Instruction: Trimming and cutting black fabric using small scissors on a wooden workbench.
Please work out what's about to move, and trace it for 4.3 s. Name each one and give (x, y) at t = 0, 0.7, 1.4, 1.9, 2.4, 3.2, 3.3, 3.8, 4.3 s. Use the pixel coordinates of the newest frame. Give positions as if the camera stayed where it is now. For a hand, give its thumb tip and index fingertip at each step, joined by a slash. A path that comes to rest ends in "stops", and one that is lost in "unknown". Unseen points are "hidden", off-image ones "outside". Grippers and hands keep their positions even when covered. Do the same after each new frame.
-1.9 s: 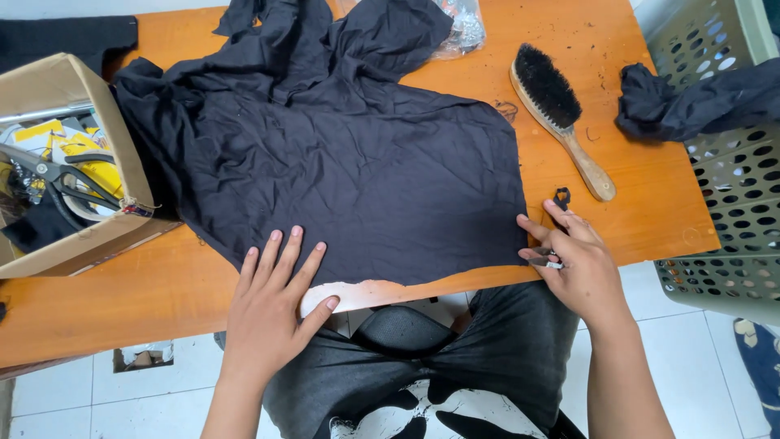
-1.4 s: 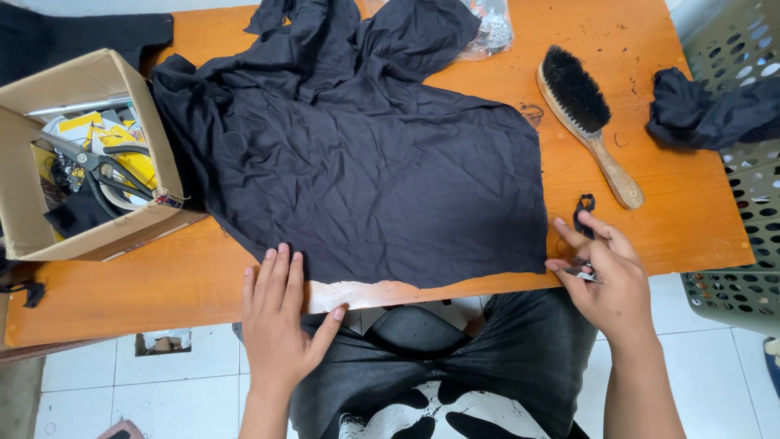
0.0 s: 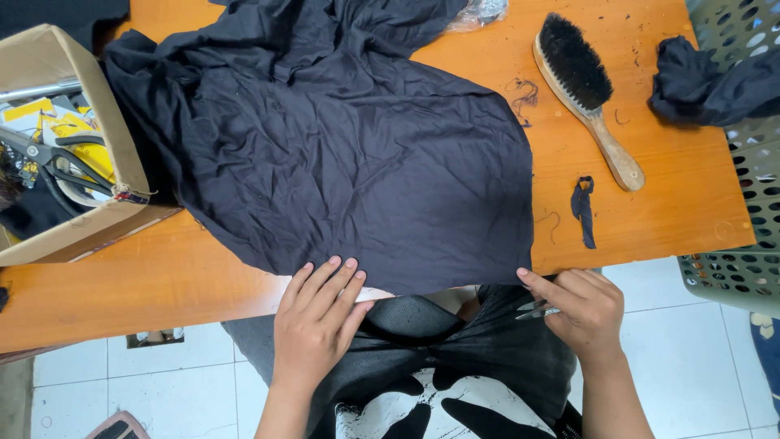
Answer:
large black fabric piece: (347, 152) (349, 158) (359, 161) (353, 156) (343, 158) (346, 152) (337, 153) (329, 150) (327, 151)
small black thread snips: (536, 309) (572, 314) (661, 272) (606, 286) (563, 301) (648, 324) (629, 328) (601, 390) (606, 381)
left hand: (370, 298)/(363, 275) (357, 301)/(351, 280) (294, 262)/(281, 227) (273, 285)/(267, 242) (517, 274)/(525, 226) (490, 219)/(509, 195) (489, 187)/(510, 164) (501, 162)/(516, 120) (504, 162)/(518, 116)
right hand: (561, 276)/(524, 270) (543, 282)/(552, 281) (638, 248)/(624, 257) (571, 271)/(577, 249) (554, 275)/(547, 278) (614, 293)/(599, 293) (597, 297)/(585, 297) (572, 353)/(569, 372) (584, 362)/(565, 349)

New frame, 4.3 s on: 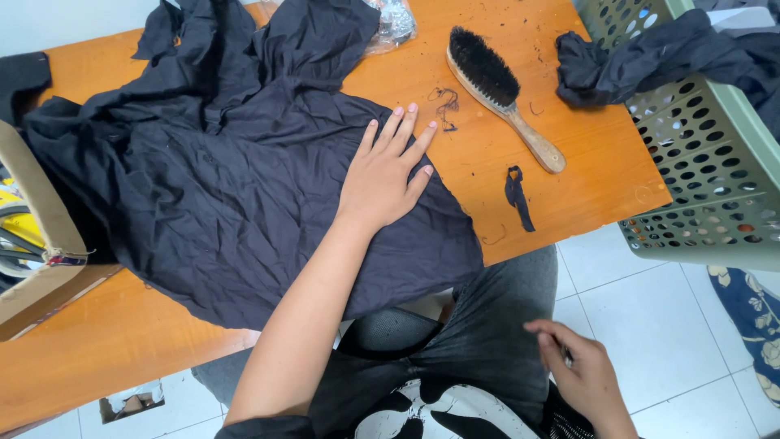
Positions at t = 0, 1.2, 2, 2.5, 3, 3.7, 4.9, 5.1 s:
large black fabric piece: (262, 183) (263, 175) (268, 165) (268, 162) (272, 167) (276, 165) (299, 199) (300, 207)
small black thread snips: (564, 352) (503, 311) (514, 309) (516, 303) (513, 303) (537, 309) (509, 289) (534, 270)
left hand: (430, 166)/(434, 123) (394, 107)/(391, 105) (416, 91)/(420, 77) (410, 86)/(411, 75) (375, 60)/(372, 67) (359, 32)/(361, 44) (215, 285)/(160, 251) (223, 309)/(164, 282)
right hand: (542, 338)/(525, 330) (467, 306)/(467, 322) (483, 303)/(489, 321) (484, 297)/(481, 306) (476, 299)/(478, 313) (496, 307)/(504, 322) (474, 286)/(474, 284) (510, 270)/(514, 270)

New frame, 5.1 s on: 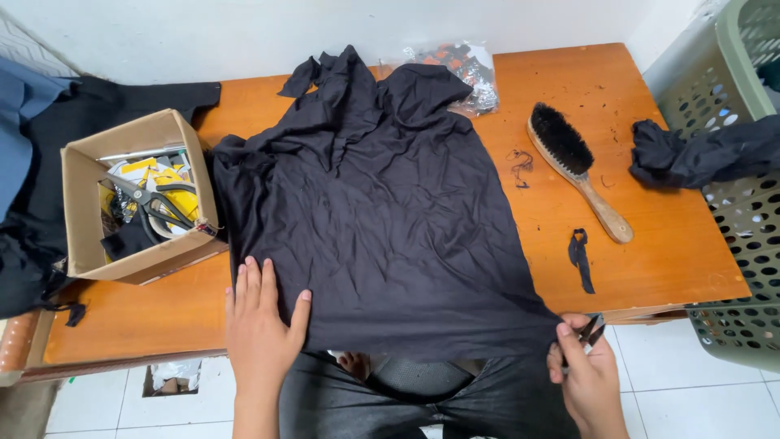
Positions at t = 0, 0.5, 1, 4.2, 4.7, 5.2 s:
large black fabric piece: (384, 226) (406, 244) (418, 254) (398, 305) (355, 327) (387, 356)
small black thread snips: (590, 330) (640, 347) (648, 357) hidden hidden (693, 292)
left hand: (306, 296)/(267, 262) (311, 354)/(303, 341) (241, 262)/(235, 270) outside outside (103, 260)/(109, 295)
right hand: (564, 326)/(569, 326) (615, 333)/(620, 344) (623, 345)/(626, 353) unknown

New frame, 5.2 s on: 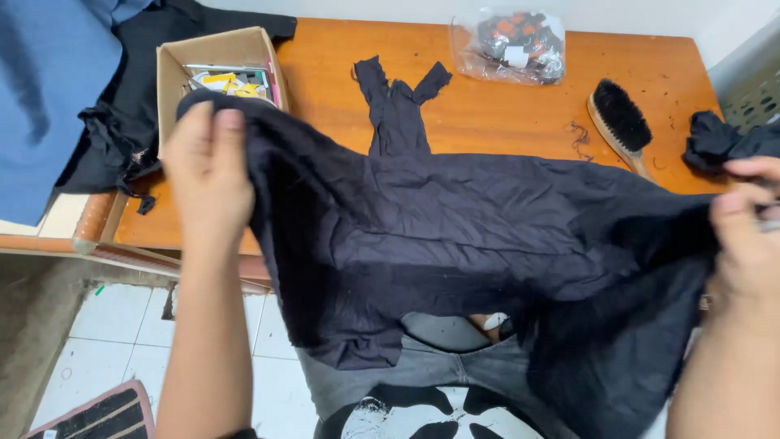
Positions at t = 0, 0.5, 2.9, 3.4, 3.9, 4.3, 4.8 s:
large black fabric piece: (469, 244) (439, 222) (441, 212) (485, 232) (521, 248) (558, 265) (554, 262)
small black thread snips: (768, 217) (522, 147) (584, 165) (605, 182) (620, 194) (635, 207) (619, 210)
wide black fabric scrap: (400, 137) (400, 137) (400, 137) (421, 184) (274, 95) (349, 34) (349, 34)
left hand: (236, 116)/(233, 150) (372, 145)/(360, 124) (150, 312)/(130, 297) (421, 191)/(409, 157) (256, 49)/(254, 56) (420, 125)/(386, 82) (483, 138)/(473, 105)
right hand: (668, 206)/(698, 157) (473, 139)/(476, 151) (556, 154)/(563, 161) unknown

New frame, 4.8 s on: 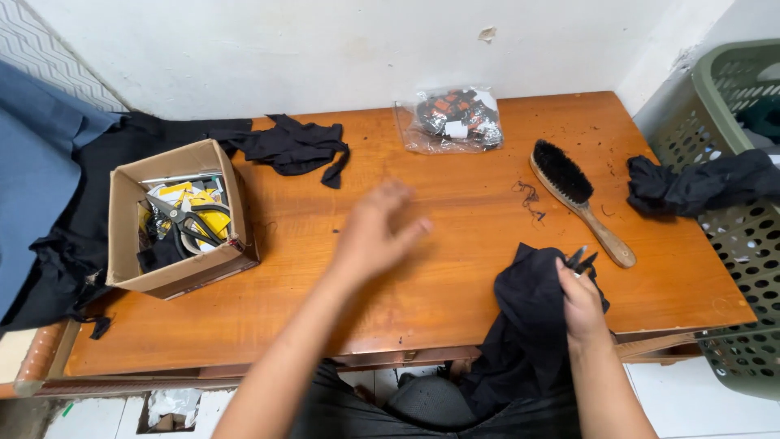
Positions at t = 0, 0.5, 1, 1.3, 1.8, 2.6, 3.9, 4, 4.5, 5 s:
large black fabric piece: (530, 323) (444, 346) (408, 222) (414, 223) (419, 233) (408, 228) stops
small black thread snips: (580, 263) (610, 271) (599, 152) (607, 260) (632, 295) (485, 271) (530, 312) (572, 316) (484, 295) (506, 310)
left hand: (425, 226)/(412, 194) (298, 265)/(314, 211) (286, 174)/(260, 133) (356, 287)/(343, 239) (315, 298)/(306, 252) (434, 292)/(420, 239) (427, 286)/(411, 235) stops
right hand: (564, 262)/(551, 260) (555, 312)/(543, 276) (588, 137)/(579, 117) (597, 253)/(579, 246) (607, 288)/(611, 284) (474, 270)/(469, 261) (535, 313)/(527, 307) (557, 320)/(549, 313) (487, 294)/(478, 289) (488, 308)/(484, 303)

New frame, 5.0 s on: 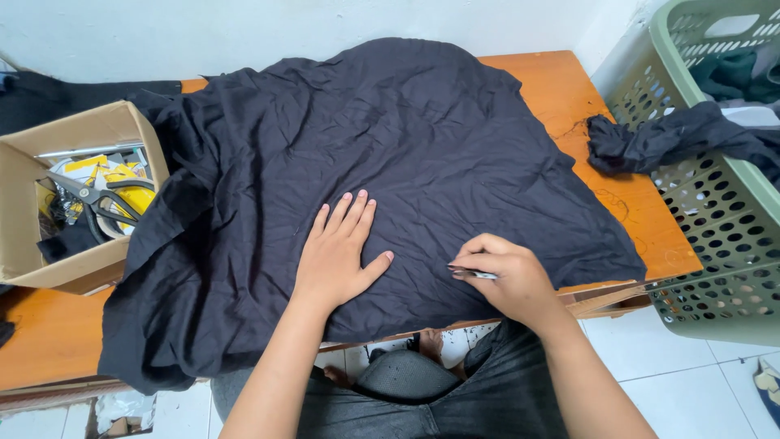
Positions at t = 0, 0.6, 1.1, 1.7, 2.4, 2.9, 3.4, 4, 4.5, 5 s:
large black fabric piece: (368, 195) (368, 195) (368, 195) (368, 195) (368, 195) (368, 195) (367, 194) (354, 178) (347, 179) (348, 187)
small black thread snips: (473, 273) (503, 264) (502, 283) (588, 257) (519, 252) (555, 276) (567, 270) (580, 265) (596, 288) (590, 311)
left hand: (391, 258)/(372, 204) (390, 254)/(372, 204) (390, 251)/(373, 203) (390, 252)/(373, 199) (389, 251)/(372, 202) (389, 251)/(372, 199) (358, 244)/(355, 191) (319, 205)/(313, 152) (319, 195)/(337, 157) (466, 337)/(484, 294)
right hand: (455, 273)/(450, 268) (491, 260)/(485, 255) (513, 277)/(499, 274) (569, 238)/(555, 228) (496, 251)/(494, 245) (537, 274)/(534, 266) (755, 287)/(755, 284) (553, 263)/(562, 253) (582, 278)/(572, 294) (565, 290)/(574, 320)

